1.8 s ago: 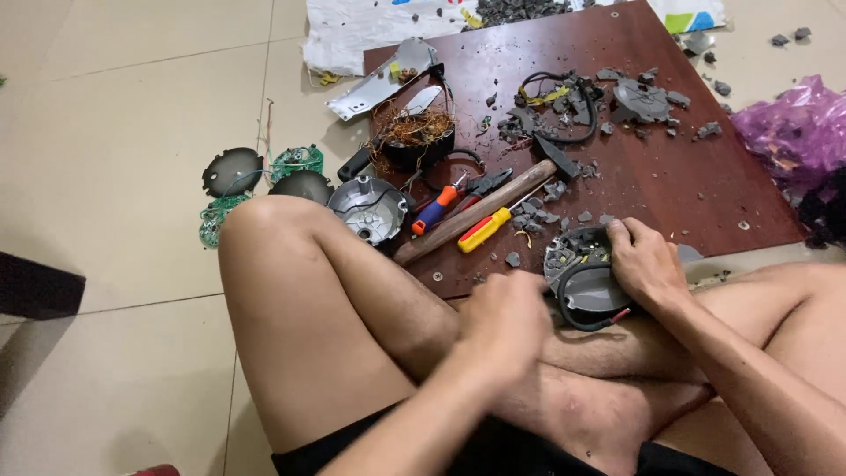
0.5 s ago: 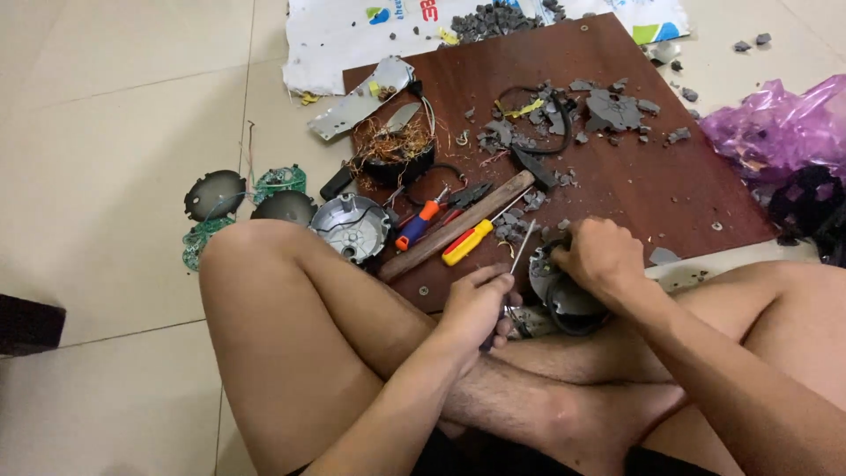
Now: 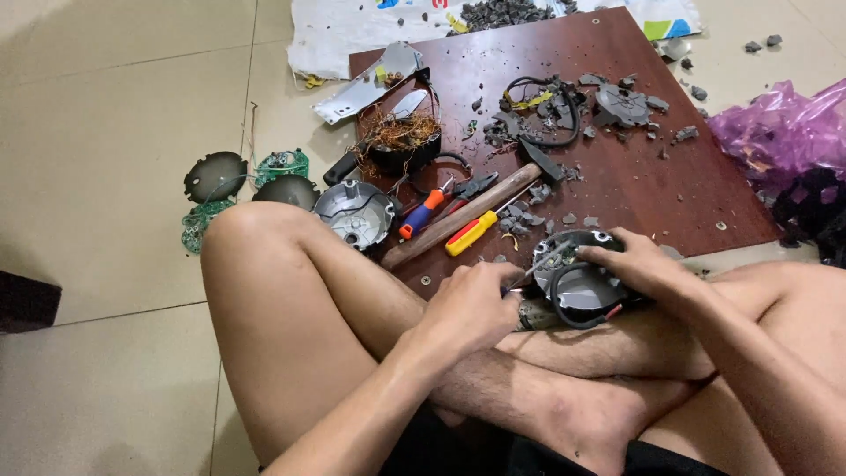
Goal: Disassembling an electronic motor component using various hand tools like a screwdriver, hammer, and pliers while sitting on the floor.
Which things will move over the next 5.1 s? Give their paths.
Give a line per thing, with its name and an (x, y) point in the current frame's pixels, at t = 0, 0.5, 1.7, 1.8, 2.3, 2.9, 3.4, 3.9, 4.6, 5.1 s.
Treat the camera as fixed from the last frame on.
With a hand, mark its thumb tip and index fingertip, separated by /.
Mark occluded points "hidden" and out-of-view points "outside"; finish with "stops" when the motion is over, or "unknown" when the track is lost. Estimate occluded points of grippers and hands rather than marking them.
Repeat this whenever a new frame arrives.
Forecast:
round black motor housing with cable: (580, 276) (580, 280) (575, 269) (579, 271) (574, 269) (588, 247) (634, 187) (597, 232) (590, 231) (607, 225)
long screwdriver with dark blue handle: (525, 275) hidden (537, 262) (527, 256) (510, 248) (507, 255) (501, 246) (516, 245) (528, 261) (546, 275)
left hand: (511, 300)/(525, 283) (537, 250)/(536, 257) (515, 251)/(518, 259) (506, 271)/(511, 269) (499, 269)/(508, 255) (498, 270)/(502, 263) (485, 262)/(489, 256) (508, 258)/(521, 251) (504, 275)/(523, 272) (583, 253)/(570, 265)
right hand: (579, 252)/(596, 246) (589, 245)/(588, 229) (591, 238)/(587, 229) (595, 238)/(592, 230) (597, 230)/(603, 217) (589, 229)/(612, 256) (643, 205)/(647, 164) (623, 223)/(619, 207) (596, 244)/(630, 218) (588, 247)/(636, 223)

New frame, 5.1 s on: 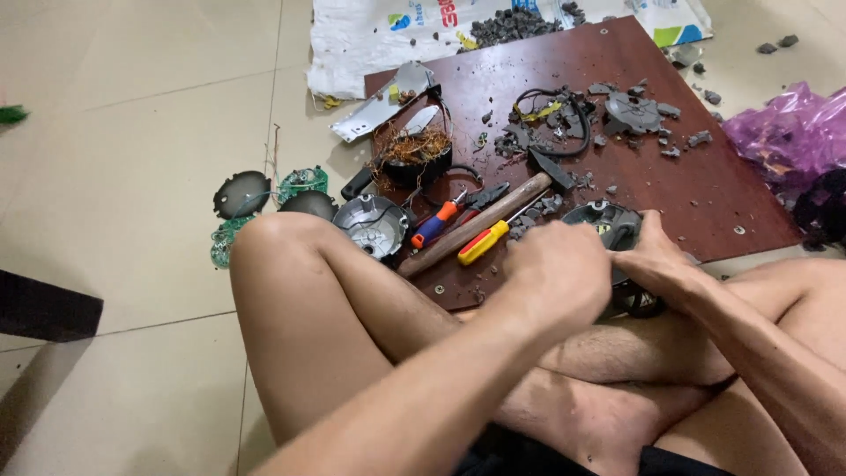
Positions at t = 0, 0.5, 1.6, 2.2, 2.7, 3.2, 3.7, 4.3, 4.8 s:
round black motor housing with cable: (608, 233) (608, 237) (597, 253) (606, 244) (601, 246) (599, 245) (617, 243) (604, 252) (598, 252)
long screwdriver with dark blue handle: (546, 285) (563, 296) (554, 307) (547, 288) (549, 280) (546, 266) (558, 272) (571, 279) (548, 276)
left hand: (580, 262)/(568, 274) (552, 319)/(559, 300) (542, 330)/(548, 323) (547, 251)/(555, 250) (532, 297)/(552, 291) (530, 287)/(548, 287) (596, 242)/(585, 226) (555, 316)/(567, 315) (534, 294)/(539, 297)
right hand: (590, 256)/(638, 231) (611, 250)/(652, 229) (603, 268)/(641, 246) (598, 260)/(654, 238) (590, 260)/(645, 231) (587, 261)/(643, 227) (598, 259)/(643, 219) (602, 266)/(649, 244) (590, 271)/(638, 234)

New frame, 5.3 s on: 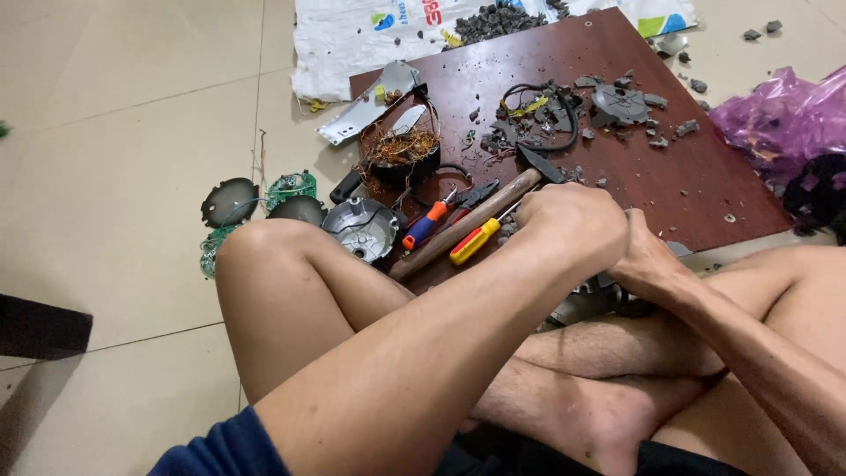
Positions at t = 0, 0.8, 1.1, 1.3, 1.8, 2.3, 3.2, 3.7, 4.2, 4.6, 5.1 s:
round black motor housing with cable: (598, 282) (575, 241) (596, 241) (599, 292) (577, 250) (577, 255) (580, 251) (576, 250) (583, 262) (579, 257) (577, 271)
long screwdriver with dark blue handle: (530, 271) (533, 270) (542, 271) (548, 272) (562, 274) (544, 278) (509, 285) (508, 272) (516, 280) (521, 285) (524, 290)
left hand: (581, 227)/(577, 223) (521, 295)/(538, 289) (564, 247)/(554, 262) (583, 236)/(574, 249) (551, 297)/(563, 283) (511, 270)/(510, 258) (496, 306)/(507, 287) (481, 301)/(484, 304) (532, 257)/(527, 262) (517, 313)/(515, 291) (513, 263)/(506, 266)
right hand: (582, 262)/(620, 223) (568, 259)/(613, 220) (571, 266)/(603, 216) (574, 267)/(611, 219) (577, 261)/(619, 239) (582, 273)/(621, 234) (574, 241)/(620, 236) (571, 248)/(611, 211) (569, 244)/(591, 209) (575, 241)/(603, 228) (570, 253)/(592, 239)

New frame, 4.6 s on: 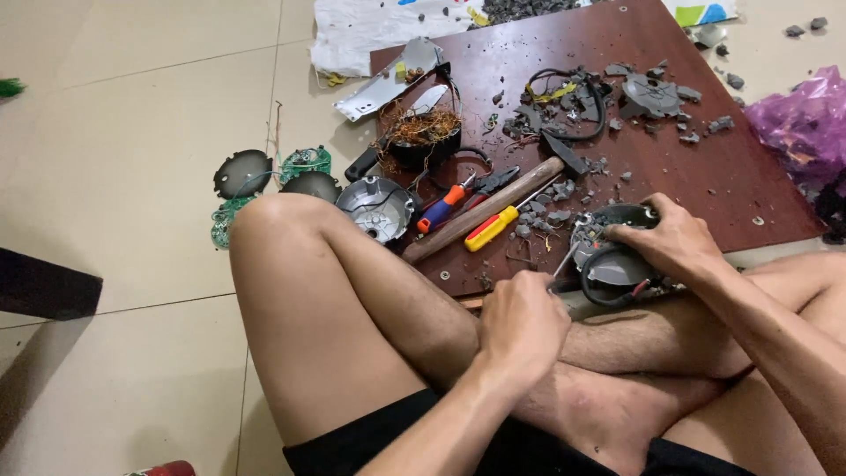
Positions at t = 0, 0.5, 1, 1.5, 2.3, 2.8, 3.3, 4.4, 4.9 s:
round black motor housing with cable: (613, 251) (610, 266) (610, 264) (612, 262) (619, 261) (617, 257) (621, 257) (602, 264) (606, 271)
long screwdriver with dark blue handle: (555, 278) (557, 283) (559, 288) (540, 258) (547, 239) (545, 256) (550, 274) (554, 259) (562, 286)
left hand: (550, 306)/(547, 283) (549, 254)/(539, 257) (555, 311)/(557, 299) (510, 281)/(534, 269) (520, 241)/(525, 249) (509, 276)/(519, 281) (543, 292)/(544, 277) (525, 274)/(525, 276) (543, 320)/(552, 304)
right hand: (611, 235)/(641, 222) (604, 247)/(628, 233) (611, 248)/(644, 243) (610, 243)/(640, 240) (618, 240)/(626, 218) (634, 222)/(625, 223) (626, 223)/(649, 218) (611, 212)/(608, 234) (626, 217)/(625, 231)

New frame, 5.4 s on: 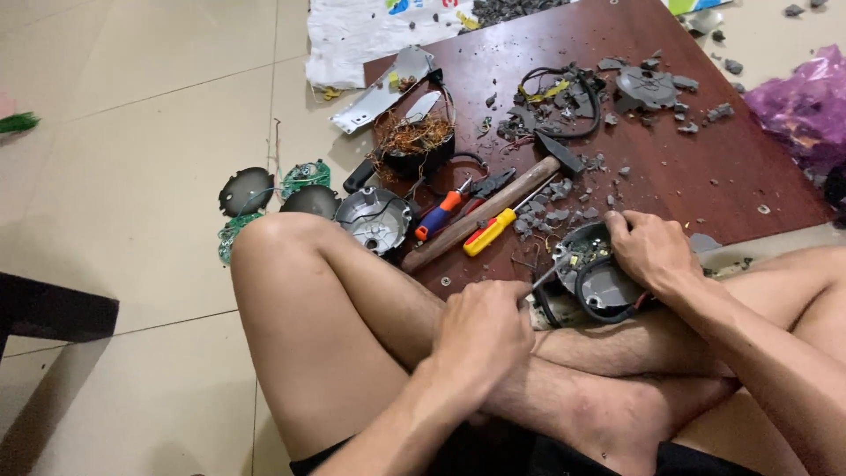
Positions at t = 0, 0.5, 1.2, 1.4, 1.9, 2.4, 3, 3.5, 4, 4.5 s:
round black motor housing with cable: (598, 268) (595, 271) (595, 270) (597, 270) (602, 274) (623, 287) (601, 269) stops
long screwdriver with dark blue handle: (534, 287) (543, 277) (543, 267) (544, 263) (545, 253) (521, 249) (498, 246) (499, 260) (544, 237) (495, 251)
left hand: (509, 314)/(526, 324) (522, 311)/(510, 309) (507, 290)/(508, 290) (525, 290)/(523, 296) (513, 269)/(509, 267) (583, 250)/(575, 257) (485, 236)/(500, 233) (476, 264)/(497, 261) (525, 243)/(517, 222) (480, 256)/(492, 252)
right hand: (618, 214)/(615, 232) (613, 214)/(614, 237) (604, 218)/(608, 227) (605, 217)/(608, 224) (615, 219)/(618, 230) (602, 218)/(614, 206) (598, 214)/(597, 227) (591, 214)/(590, 221) (594, 215)/(595, 228) (594, 209)/(599, 229)

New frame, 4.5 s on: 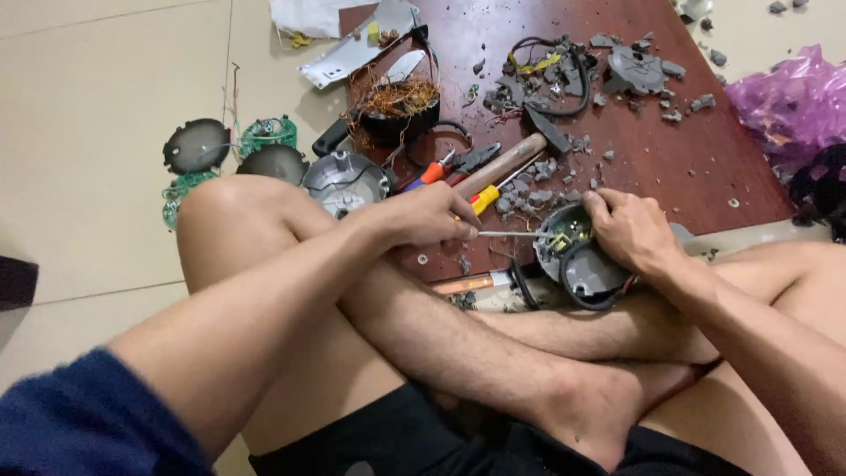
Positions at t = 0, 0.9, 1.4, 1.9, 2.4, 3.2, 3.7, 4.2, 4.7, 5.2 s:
round black motor housing with cable: (582, 254) (581, 260) (620, 246) (685, 226) (727, 183) stops
long screwdriver with dark blue handle: (484, 234) (507, 237) (474, 228) (456, 231) (491, 215) (489, 234) (525, 253) stops
hammer with wooden handle: (481, 180) (481, 180) (481, 180) (481, 180) (481, 180) (481, 180) (487, 182) (495, 180) (538, 151) (569, 224)
small component with yellow block: hidden hidden (540, 235) (600, 193) (593, 196) (562, 226) (580, 218) (577, 206) (572, 207) (581, 206)
left hand: (471, 239)/(482, 235) (486, 243)/(494, 237) (476, 230)/(478, 227) (465, 242)/(466, 232) (473, 233)/(473, 233) (467, 229)/(464, 207) (462, 207)/(460, 191) (474, 195)/(470, 195) (535, 170)/(513, 180) (559, 258)/(532, 279)
right hand: (586, 197)/(587, 218) (563, 227)/(575, 216) (548, 251)/(559, 242) (616, 191)/(622, 200) (582, 202)/(595, 196) (573, 228)/(573, 218) (577, 230)/(589, 221) (577, 222)/(592, 216) (573, 222)/(585, 210) (568, 222)/(593, 204)

